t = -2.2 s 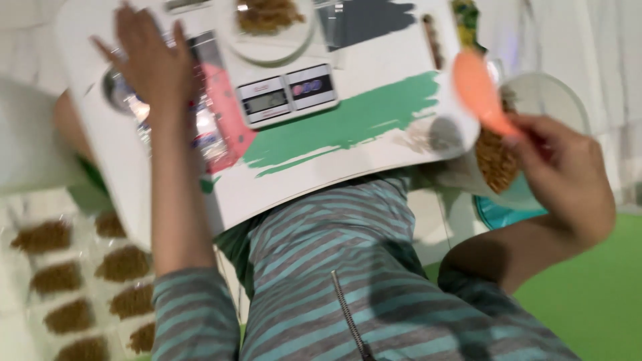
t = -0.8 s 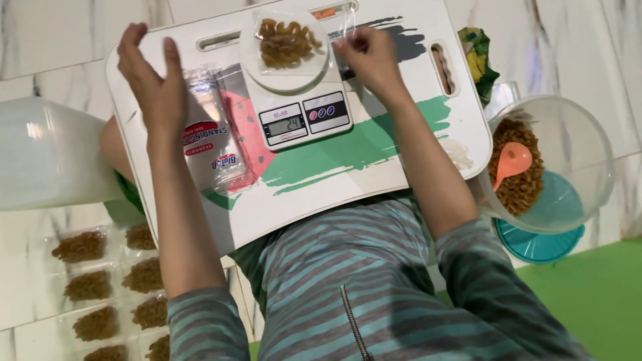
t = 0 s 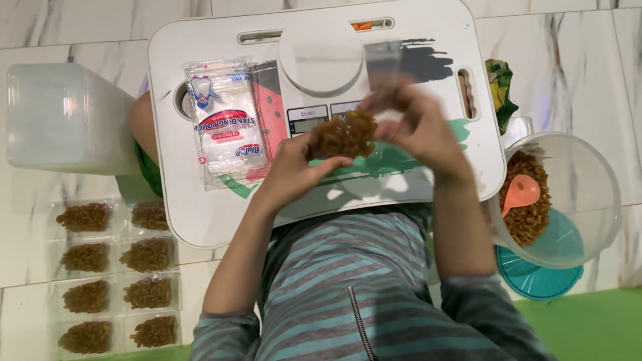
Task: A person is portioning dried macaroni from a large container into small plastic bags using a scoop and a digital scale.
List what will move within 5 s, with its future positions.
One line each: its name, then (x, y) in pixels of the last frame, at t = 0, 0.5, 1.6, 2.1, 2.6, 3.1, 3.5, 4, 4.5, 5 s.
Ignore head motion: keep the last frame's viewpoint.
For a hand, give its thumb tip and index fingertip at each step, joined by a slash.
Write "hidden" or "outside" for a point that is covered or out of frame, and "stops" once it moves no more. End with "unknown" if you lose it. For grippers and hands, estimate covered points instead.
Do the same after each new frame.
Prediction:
small clear plastic bag for macaroni: (347, 130) (349, 124) (361, 129) (361, 130) (357, 133) (362, 139) (363, 133) (366, 149) (379, 152) (350, 134)
left hand: (350, 165)/(341, 139) (346, 157)/(340, 142) (351, 162)/(339, 147) (351, 155)/(345, 150) (347, 143)/(340, 133) (353, 146)/(349, 134) (354, 141)/(343, 132) (363, 145)/(357, 132) (362, 188)/(357, 155) (329, 170)/(323, 144)
right hand: (366, 136)/(369, 91) (350, 157)/(355, 151) (352, 152)/(360, 146) (353, 152)/(361, 150) (353, 149)/(359, 145) (351, 160)/(360, 149) (365, 135)/(368, 131) (373, 127)/(375, 121) (404, 106)/(400, 102) (350, 150)/(360, 114)

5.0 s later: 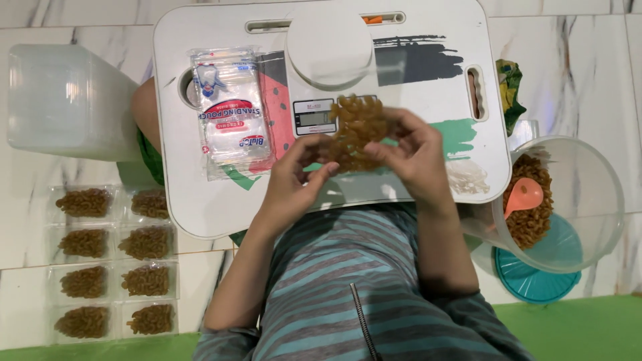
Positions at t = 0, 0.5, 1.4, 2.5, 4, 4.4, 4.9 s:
small clear plastic bag for macaroni: (358, 130) (215, 91) (121, 324) (132, 322) (143, 328) stops
printed pack of plastic pouches: (231, 112) (231, 112) (231, 112) (231, 112) (210, 113) (208, 112) (218, 123)
left hand: (336, 165)/(331, 139) (213, 139)/(189, 119) (112, 324)/(96, 336) (155, 318)/(124, 330) (94, 262)/(63, 269) (226, 170)/(192, 136) (239, 176)/(200, 139)
right hand: (360, 146)/(370, 111) (356, 149)/(355, 123) (364, 131)/(364, 116) (371, 131)/(369, 120) (218, 165)/(213, 154) (229, 162)/(216, 153) (249, 171)/(254, 169)

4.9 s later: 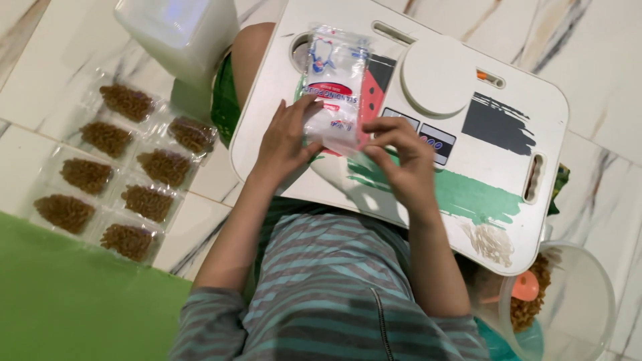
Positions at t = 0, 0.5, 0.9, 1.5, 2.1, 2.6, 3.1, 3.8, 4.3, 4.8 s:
small clear plastic bag for macaroni: (346, 135) (469, 179) (430, 167) (454, 160) (434, 173) (439, 191) (453, 167) (463, 187) (464, 189) (459, 193)
printed pack of plastic pouches: (333, 90) (353, 93) stops
left hand: (324, 146)/(315, 97) (403, 176)/(395, 139) (428, 184)/(420, 176) (438, 198)/(440, 188) (453, 203)/(441, 199) (457, 214)/(440, 217) (453, 197)/(440, 214) (434, 164)/(424, 145) (432, 157)/(430, 140) (422, 164)/(413, 147)
right hand: (363, 149)/(367, 149) (495, 172)/(508, 170) (491, 192)/(520, 182) (439, 207)/(456, 190) (452, 194)/(453, 191) (472, 209)/(474, 204) (455, 188)/(457, 173) (467, 231)/(486, 179) (468, 227)/(485, 178) (462, 233)/(478, 182)

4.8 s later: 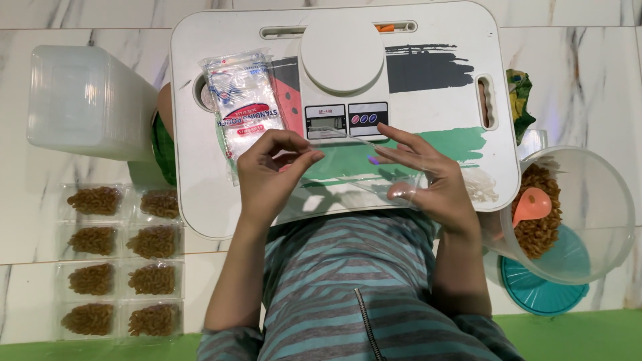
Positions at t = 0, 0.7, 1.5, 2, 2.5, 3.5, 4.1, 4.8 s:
small clear plastic bag for macaroni: (363, 165) (360, 164) (364, 175) (362, 172) (360, 169) (363, 161) (363, 161) (354, 150)
left hand: (321, 153)/(304, 143) (312, 137)/(312, 135) (308, 153)/(312, 151) (311, 144)/(313, 139) (308, 136)/(306, 140) (317, 160)/(317, 156) (356, 179)/(342, 124) (372, 166)/(387, 140)
right hand: (378, 202)/(374, 147) (377, 200)/(377, 145) (391, 210)/(380, 155) (384, 207)/(378, 153) (376, 200)/(374, 149) (394, 194)/(389, 144) (371, 186)/(372, 143) (397, 172)/(390, 160)

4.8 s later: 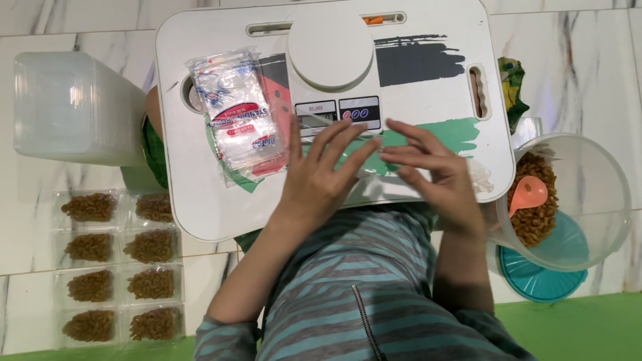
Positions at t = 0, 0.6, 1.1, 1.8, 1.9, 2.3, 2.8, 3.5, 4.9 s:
orange plastic scoop: (528, 195) (528, 195) (539, 185) (519, 184) (530, 185) (543, 183) (555, 182) (411, 130) (412, 121)
small clear plastic bag for macaroni: (346, 148) (334, 164) (333, 166) (334, 169) (334, 167) (332, 168) (343, 167) (357, 159) (338, 142)
left hand: (366, 163)/(379, 137) (351, 172)/(341, 127) (349, 183)/(329, 137) (349, 187)/(332, 139) (349, 185)/(330, 138) (347, 185)/(328, 139) (355, 184)/(338, 137) (381, 169)/(355, 111) (361, 155)/(343, 99)
right hand: (390, 169)/(382, 157) (577, 180)/(576, 194) (531, 220)/(531, 220) (528, 201)/(522, 207) (539, 205)/(530, 212) (556, 214)/(544, 212) (589, 217)/(579, 208) (475, 148)/(461, 134) (469, 125)/(456, 113)

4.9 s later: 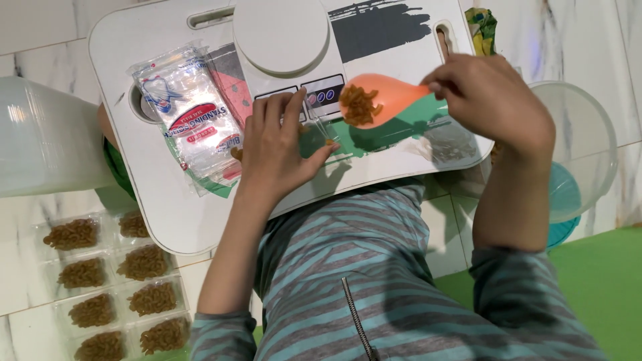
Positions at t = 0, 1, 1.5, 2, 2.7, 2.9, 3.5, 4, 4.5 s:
orange plastic scoop: (381, 99) (364, 129) (376, 113) (370, 95) (404, 67) (411, 88) (399, 131) (360, 170) (408, 161)
small clear plastic bag for macaroni: (306, 135) (297, 112) (301, 106) (315, 116) (294, 68) (282, 34) stops
left hand: (335, 144)/(303, 89) (334, 130)/(341, 78) (324, 125)/(313, 58) (344, 142)/(332, 73) (322, 89)/(318, 20) (319, 53)/outside (280, 204)/(278, 176) (297, 207)/(292, 202) (331, 192)/(330, 174)
right hand: (441, 94)/(426, 83) (406, 121)/(398, 118) (433, 104)/(421, 97) (457, 70)/(435, 67) (483, 65)/(468, 57) (486, 86)/(474, 78) (463, 130)/(450, 123) (411, 163)/(399, 162) (469, 168)/(455, 160)

